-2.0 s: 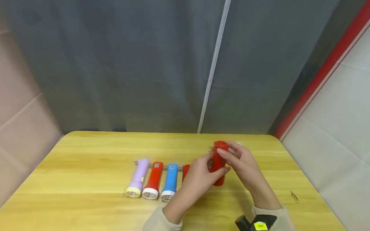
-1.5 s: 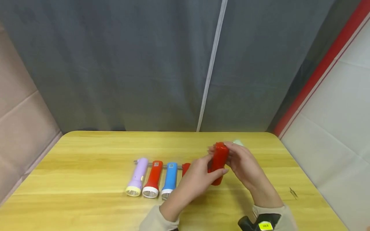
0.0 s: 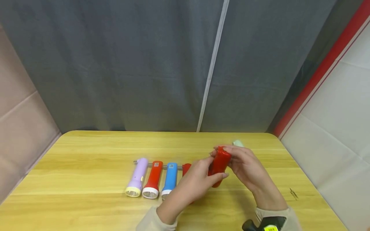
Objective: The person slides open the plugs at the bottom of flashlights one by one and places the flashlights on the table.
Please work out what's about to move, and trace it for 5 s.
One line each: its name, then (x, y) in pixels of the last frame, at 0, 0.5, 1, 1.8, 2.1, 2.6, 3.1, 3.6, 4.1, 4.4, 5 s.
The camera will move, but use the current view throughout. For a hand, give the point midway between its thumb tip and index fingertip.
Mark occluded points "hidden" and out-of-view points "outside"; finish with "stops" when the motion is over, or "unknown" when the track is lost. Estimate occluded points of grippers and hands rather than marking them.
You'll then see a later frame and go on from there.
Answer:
red flashlight: (219, 167) (219, 167) (219, 168) (219, 169) (219, 170) (220, 170) (219, 167) (220, 171) (211, 175) (209, 176) (206, 179)
left hand: (226, 168) (226, 170) (226, 172) (226, 173) (226, 173) (227, 173) (227, 170) (221, 181) (217, 191) (216, 194) (212, 192)
right hand: (221, 148) (220, 150) (221, 151) (220, 152) (220, 152) (219, 151) (219, 150) (217, 154) (208, 162) (206, 164) (204, 169)

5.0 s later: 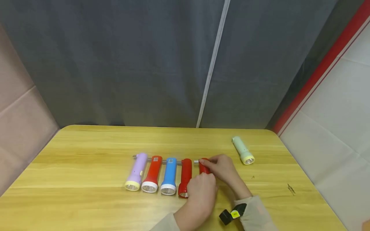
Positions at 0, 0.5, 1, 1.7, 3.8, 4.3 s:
left hand: (211, 187) (210, 186) (210, 184) (227, 192) unknown
right hand: (203, 164) (201, 164) (202, 163) (224, 153) (241, 145) unknown

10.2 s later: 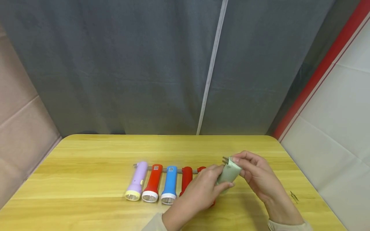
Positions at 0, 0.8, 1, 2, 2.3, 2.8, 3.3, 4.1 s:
left hand: (233, 181) (233, 183) (233, 183) (231, 182) (230, 186) (229, 191) (230, 197) unknown
right hand: (233, 161) (232, 161) (231, 160) (224, 159) (224, 161) (223, 166) (219, 168) unknown

